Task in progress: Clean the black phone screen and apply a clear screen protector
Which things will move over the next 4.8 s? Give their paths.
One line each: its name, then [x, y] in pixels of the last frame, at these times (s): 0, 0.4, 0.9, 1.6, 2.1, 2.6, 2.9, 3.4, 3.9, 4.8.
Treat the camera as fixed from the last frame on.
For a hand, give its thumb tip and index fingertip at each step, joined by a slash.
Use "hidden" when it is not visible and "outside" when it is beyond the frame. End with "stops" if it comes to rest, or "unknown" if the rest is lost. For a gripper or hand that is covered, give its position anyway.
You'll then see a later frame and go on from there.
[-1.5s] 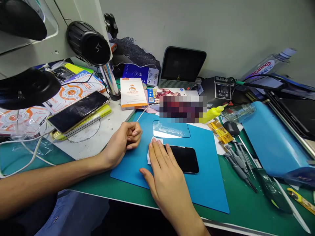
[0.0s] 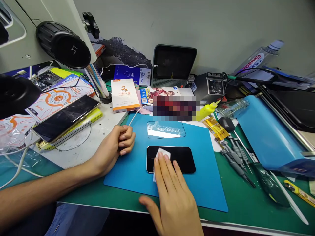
white cleaning wipe: [160, 158] [167, 149] [183, 161] [183, 148] [160, 148] [153, 150] [156, 152] [149, 147] [158, 155] [187, 169]
left hand: [131, 126]/[121, 139] [132, 127]/[123, 139] [132, 127]/[124, 140] [131, 128]/[124, 141] [132, 128]/[125, 141] [131, 128]/[125, 140] [132, 127]/[125, 141] [133, 128]/[126, 142] [134, 129]/[127, 144] [137, 133]/[131, 149]
right hand: [139, 193]/[154, 159] [149, 180]/[159, 151] [172, 188]/[178, 160] [170, 173]/[179, 147] [136, 178]/[152, 148] [136, 183]/[149, 153] [143, 177]/[151, 152] [136, 175]/[145, 150] [144, 180]/[155, 154] [175, 186]/[183, 160]

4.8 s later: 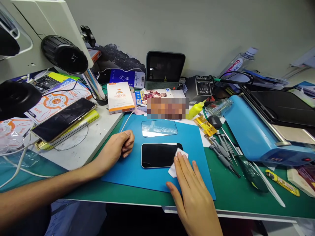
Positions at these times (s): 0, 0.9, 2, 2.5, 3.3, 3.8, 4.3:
white cleaning wipe: [177, 161] [149, 152] [151, 164] [164, 146] [179, 152] [200, 152] [205, 149]
left hand: [132, 130]/[126, 145] [131, 131]/[125, 143] [131, 128]/[125, 143] [132, 130]/[126, 146] [142, 135]/[146, 132] [149, 140]/[153, 118] [145, 134]/[155, 121]
right hand: [167, 178]/[174, 153] [136, 181]/[144, 154] [141, 182]/[145, 157] [158, 167]/[161, 144] [174, 167]/[178, 146] [203, 153]/[193, 142] [204, 153]/[203, 137]

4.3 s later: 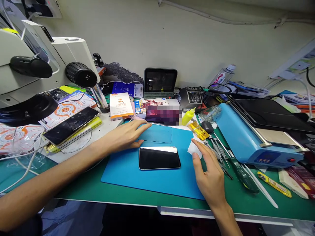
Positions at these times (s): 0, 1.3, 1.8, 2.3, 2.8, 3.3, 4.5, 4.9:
white cleaning wipe: [194, 149] [185, 140] stops
clear screen protector: [156, 134] [166, 146] [165, 149] [164, 157] [161, 157] stops
left hand: [142, 138]/[151, 127] [143, 127]/[148, 125] [148, 168]/[154, 136] [149, 165]/[154, 137] [150, 167]/[155, 141] [150, 170]/[157, 142] [143, 169]/[142, 148] [144, 168]/[143, 149]
right hand: [194, 154]/[193, 140] [186, 153]/[180, 135] [178, 157]/[173, 137] [177, 163]/[172, 140] [177, 164]/[171, 141] stops

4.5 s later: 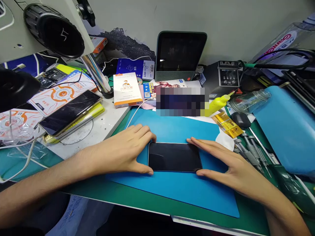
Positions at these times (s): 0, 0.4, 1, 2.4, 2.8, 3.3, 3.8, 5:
clear screen protector: [175, 157] [175, 158] [175, 158] [175, 158] [176, 155] [175, 142] [170, 141] [169, 140]
black phone with silver edge: [175, 157] [175, 157] [175, 157] [175, 158] [176, 156] [175, 143] [170, 142] [168, 141]
left hand: [154, 171]/[153, 145] [155, 170]/[154, 146] [155, 170]/[154, 145] [156, 174]/[158, 145] [157, 164]/[161, 141] [158, 152]/[161, 130] [159, 154]/[160, 128] [160, 152]/[159, 128]
right hand: [198, 169]/[192, 139] [198, 171]/[191, 140] [198, 171]/[191, 140] [196, 172]/[189, 139] [195, 171]/[188, 139] [193, 155]/[185, 124] [173, 146]/[164, 132] [177, 160]/[166, 142]

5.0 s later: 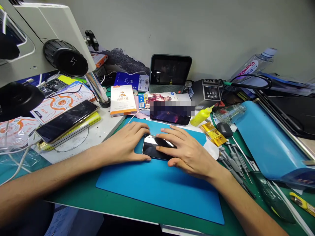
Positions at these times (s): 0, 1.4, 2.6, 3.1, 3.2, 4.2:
clear screen protector: [158, 147] [166, 150] stops
black phone with silver edge: [158, 148] [165, 150] stops
right hand: [164, 165]/[156, 149] [179, 135]/[175, 135] [172, 142]/[174, 141] [183, 144]/[173, 138] [184, 145]/[173, 138] [182, 140]/[174, 137]

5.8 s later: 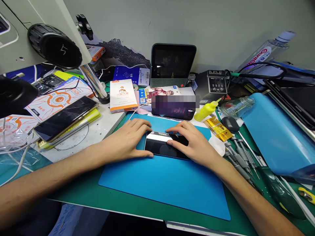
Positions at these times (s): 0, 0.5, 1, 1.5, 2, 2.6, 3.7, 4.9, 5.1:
right hand: [168, 140]/[166, 132] [168, 137]/[166, 132] [164, 151]/[163, 130] [164, 145]/[162, 131] [169, 147]/[160, 137] [174, 150]/[164, 153] [167, 153]/[165, 143] [163, 144]/[162, 130] [163, 141]/[163, 126]

